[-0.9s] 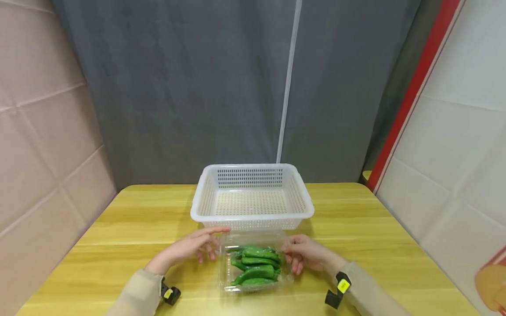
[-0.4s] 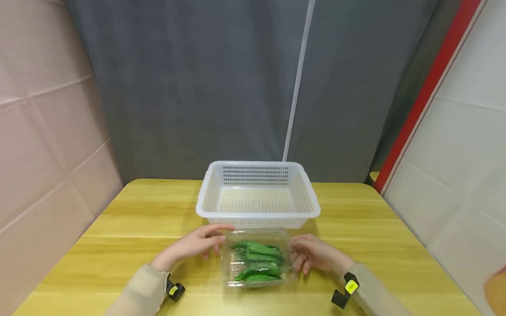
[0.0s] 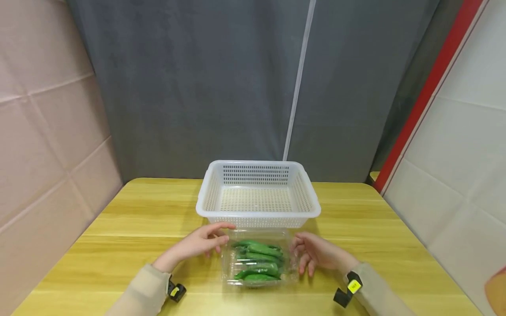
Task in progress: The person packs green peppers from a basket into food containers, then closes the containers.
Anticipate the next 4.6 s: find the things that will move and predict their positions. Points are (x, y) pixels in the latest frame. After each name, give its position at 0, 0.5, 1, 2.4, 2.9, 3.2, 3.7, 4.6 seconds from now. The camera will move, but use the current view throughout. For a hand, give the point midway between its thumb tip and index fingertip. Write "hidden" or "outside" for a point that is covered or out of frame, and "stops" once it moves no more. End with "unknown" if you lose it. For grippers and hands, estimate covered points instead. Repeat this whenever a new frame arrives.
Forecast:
left hand: (231, 235) (233, 237) (233, 238) (222, 285) (221, 287) (219, 288) (211, 265) (208, 216)
right hand: (293, 247) (297, 278) (298, 287) (296, 286) (295, 286) (296, 287) (298, 270) (304, 227)

